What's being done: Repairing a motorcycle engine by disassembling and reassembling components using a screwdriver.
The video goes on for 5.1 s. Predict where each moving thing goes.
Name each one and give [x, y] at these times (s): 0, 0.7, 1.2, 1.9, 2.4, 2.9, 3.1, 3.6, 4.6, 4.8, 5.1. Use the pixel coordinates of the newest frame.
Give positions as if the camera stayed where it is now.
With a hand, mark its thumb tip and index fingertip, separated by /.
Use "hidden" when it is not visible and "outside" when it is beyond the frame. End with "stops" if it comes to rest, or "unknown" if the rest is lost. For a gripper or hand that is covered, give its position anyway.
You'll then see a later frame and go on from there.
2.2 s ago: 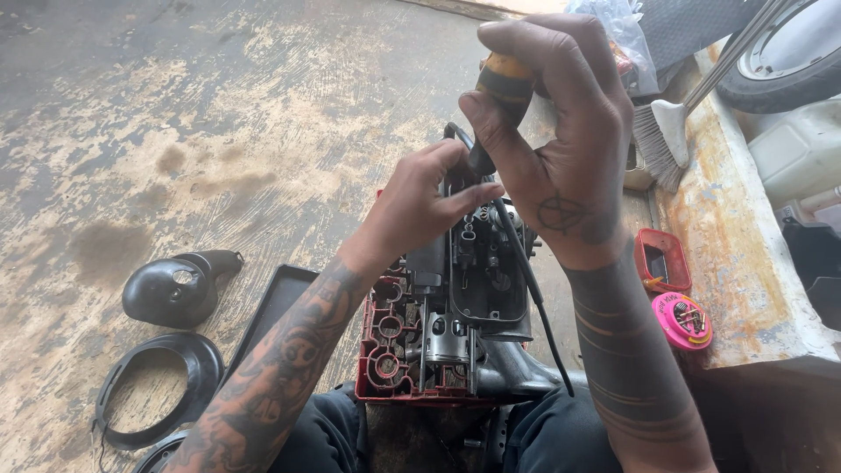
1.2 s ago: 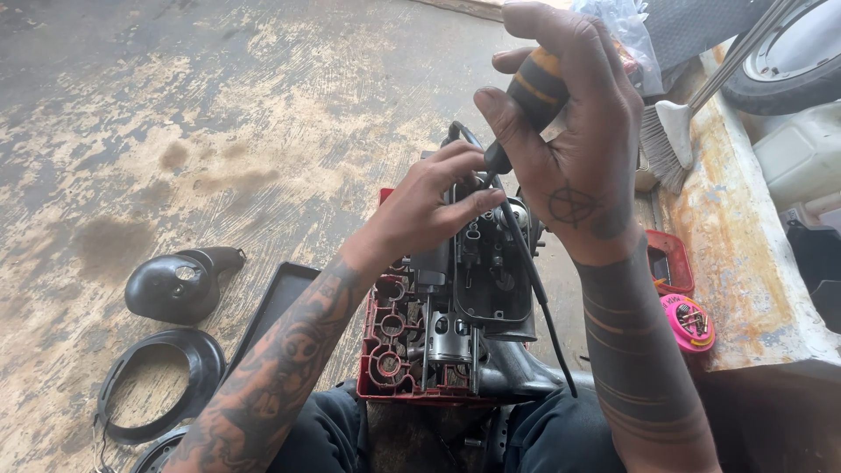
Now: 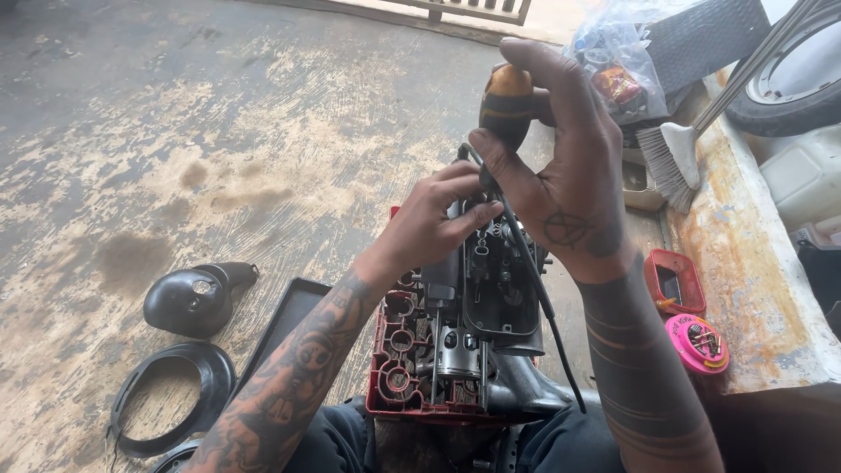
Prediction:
black and yellow screwdriver: [502, 129] [512, 125] [524, 125] [497, 121] [510, 125] [519, 123] [511, 123] [518, 122] [504, 124] [514, 122] [504, 167]
left hand: [502, 208]/[494, 208] [508, 206]/[502, 201] [503, 206]/[499, 191] [503, 201]/[499, 195] [505, 197]/[498, 201] [508, 200]/[505, 199] [509, 202]/[481, 205] [515, 198]/[485, 205] [517, 199]/[482, 202] [516, 204]/[497, 198] [502, 204]/[507, 198]
right hand: [478, 136]/[507, 54] [480, 131]/[524, 46] [478, 129]/[530, 37] [486, 141]/[522, 41] [484, 140]/[526, 44] [497, 135]/[537, 56] [494, 141]/[537, 52] [502, 129]/[536, 88] [481, 138]/[517, 91] [486, 135]/[519, 90] [493, 138]/[512, 127]

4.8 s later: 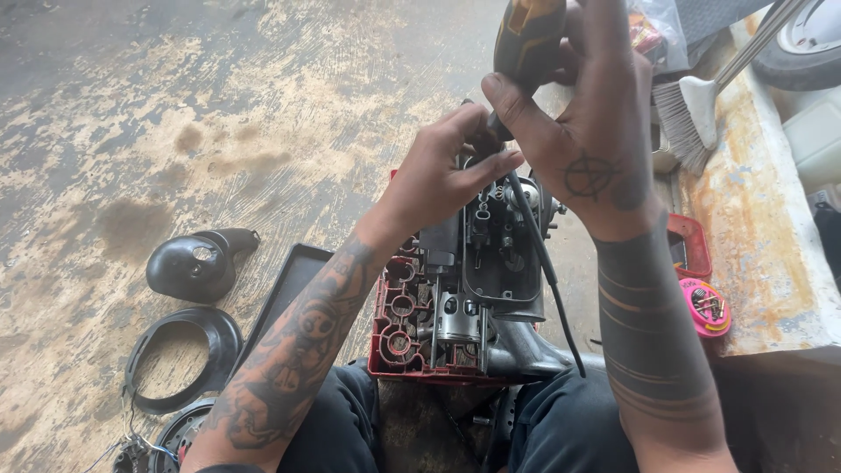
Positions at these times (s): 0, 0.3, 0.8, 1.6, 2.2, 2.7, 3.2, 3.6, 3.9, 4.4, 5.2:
black and yellow screwdriver: [522, 63] [510, 117] [506, 100] [501, 75] [523, 75] [524, 68] [519, 78] [483, 78] [517, 83] [518, 82] [514, 73]
left hand: [522, 159]/[501, 152] [506, 160]/[512, 153] [512, 149]/[515, 153] [496, 151]/[492, 156] [498, 159]/[510, 156] [507, 158]/[515, 145] [508, 162]/[505, 146] [495, 154]/[493, 152] [504, 165]/[507, 161] [505, 156]/[500, 161] [517, 169]/[516, 169]
right hand: [490, 77]/[529, 21] [498, 82]/[520, 68] [486, 132]/[514, 123] [486, 136]/[502, 133] [485, 140]/[487, 132] [499, 132]/[493, 133] [487, 137]/[487, 130] [477, 143]/[479, 130] [492, 136]/[483, 130] [491, 140]/[482, 135] [496, 129]/[492, 128]

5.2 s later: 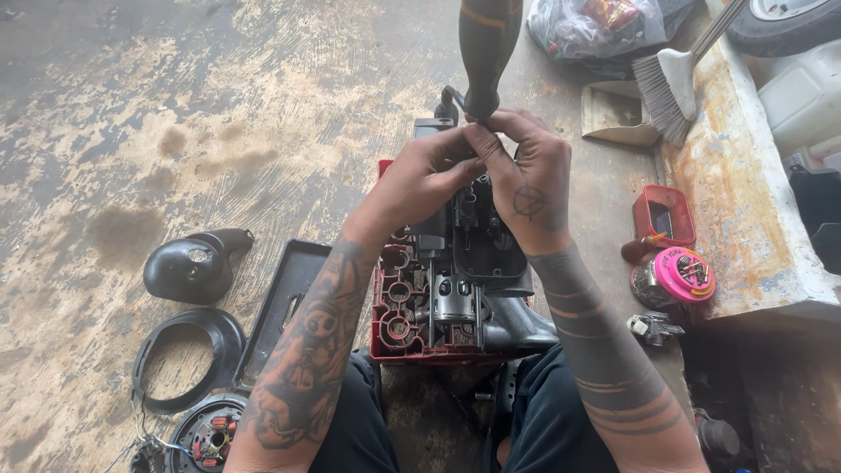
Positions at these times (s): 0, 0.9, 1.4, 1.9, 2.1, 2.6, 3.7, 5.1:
black and yellow screwdriver: [485, 63] hidden hidden hidden hidden [523, 87] [508, 111] [505, 104]
long metal screw: hidden [343, 193] [276, 332] [252, 382] [252, 382] hidden hidden hidden
left hand: [494, 153]/[495, 153] [340, 152]/[334, 117] [293, 367]/[297, 359] [263, 333]/[258, 330] [276, 245]/[278, 231] [500, 138]/[501, 124] [499, 156]/[504, 132] [492, 147]/[476, 150]
right hand: [472, 117]/[469, 116] [555, 110]/[564, 105] unknown

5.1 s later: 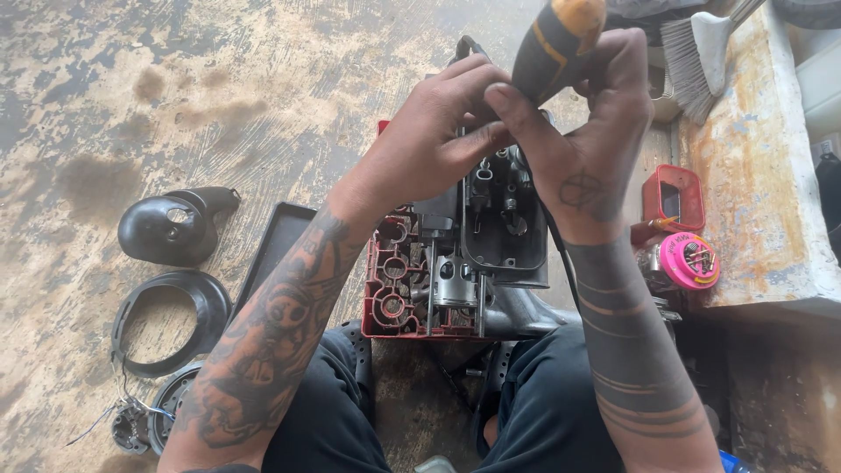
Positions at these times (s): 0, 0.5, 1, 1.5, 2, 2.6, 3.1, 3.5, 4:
black and yellow screwdriver: [544, 63] [535, 64] [565, 60] [518, 54] [533, 58] [540, 55] [524, 64] [588, 60] [657, 58]
left hand: [520, 118]/[500, 121] [522, 121]/[498, 119] [530, 125]/[513, 110] [520, 127]/[519, 118] [523, 130]/[540, 79] [533, 129]/[534, 109] [523, 130]/[497, 114] [484, 171]/[503, 156] [492, 165]/[481, 156]
right hand: [495, 85]/[563, 73] [492, 83]/[541, 63] [503, 58]/[591, 30] [523, 69]/outside [553, 54]/[550, 2] [552, 73]/outside [515, 89]/[545, 8] [586, 59]/[612, 0] [670, 38]/outside

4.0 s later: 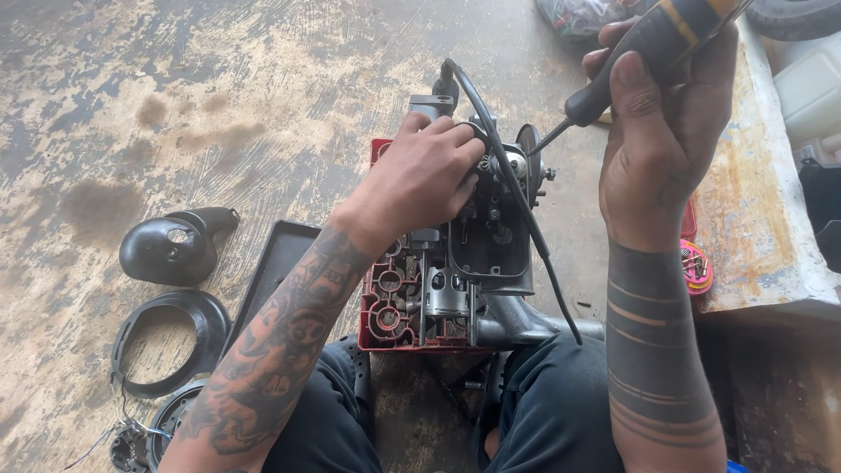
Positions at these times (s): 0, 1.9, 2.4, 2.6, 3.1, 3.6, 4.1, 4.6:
black and yellow screwdriver: [615, 76] hidden hidden hidden [564, 108] [547, 77] [535, 77] [531, 75]
small metal fastener: hidden [276, 216] [274, 373] hidden hidden hidden hidden hidden
left hand: [477, 178]/[467, 170] [271, 222]/[273, 213] [275, 371]/[270, 368] [244, 322]/[242, 323] [460, 148]/[472, 110] [502, 158]/[512, 114] [497, 149]/[499, 123] [498, 148]/[502, 118]

